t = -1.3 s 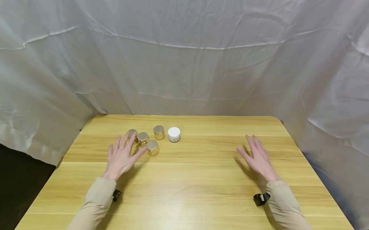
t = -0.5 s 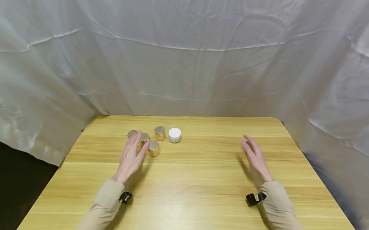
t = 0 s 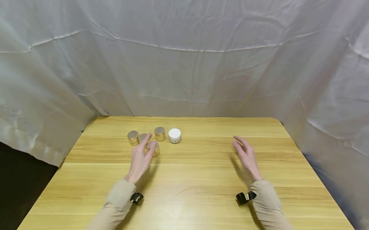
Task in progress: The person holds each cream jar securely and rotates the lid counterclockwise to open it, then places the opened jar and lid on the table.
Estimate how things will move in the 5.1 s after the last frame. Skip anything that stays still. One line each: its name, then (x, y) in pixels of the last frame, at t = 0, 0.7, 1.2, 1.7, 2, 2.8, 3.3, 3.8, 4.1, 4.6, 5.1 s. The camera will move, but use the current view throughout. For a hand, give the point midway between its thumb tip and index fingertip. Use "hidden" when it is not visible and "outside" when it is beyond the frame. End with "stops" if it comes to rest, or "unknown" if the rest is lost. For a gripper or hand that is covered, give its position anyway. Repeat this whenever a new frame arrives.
white jar lid: (175, 134) (175, 134) (175, 134) (175, 134) (175, 134) (175, 133) (175, 133) (177, 132) (178, 131) (178, 135) (183, 139)
left hand: (154, 138) (168, 140) (172, 140) (174, 139) (174, 138) (174, 136) (175, 136) (178, 135) (180, 136) (179, 139) (181, 143)
right hand: (235, 139) (224, 140) (220, 141) (220, 141) (220, 141) (220, 142) stops

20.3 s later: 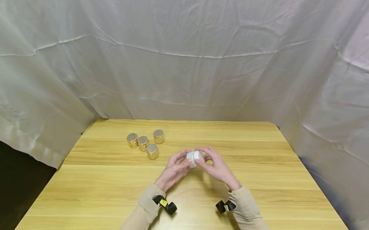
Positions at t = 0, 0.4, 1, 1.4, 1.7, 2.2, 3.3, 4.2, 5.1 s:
white cream jar: (191, 159) (191, 159) (191, 157) (191, 157) (191, 157) (192, 157) (190, 155) (189, 156) (209, 146)
white jar lid: (198, 157) (200, 155) (208, 152) (210, 152) (213, 151) (221, 150) (232, 152) stops
left hand: (192, 157) (192, 156) (190, 155) (190, 155) (191, 155) (192, 155) (190, 154) (194, 154) (214, 146)
right hand: (196, 155) (199, 155) (208, 152) (211, 152) (213, 149) (221, 148) (232, 152) stops

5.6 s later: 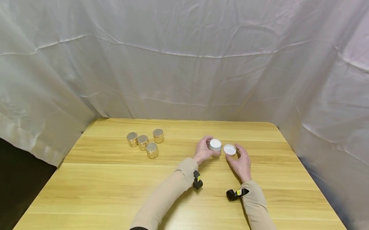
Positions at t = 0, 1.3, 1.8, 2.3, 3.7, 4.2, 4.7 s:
left hand: (217, 146) (214, 148) (199, 147) (180, 143) (153, 153) stops
right hand: (232, 150) (236, 146) stops

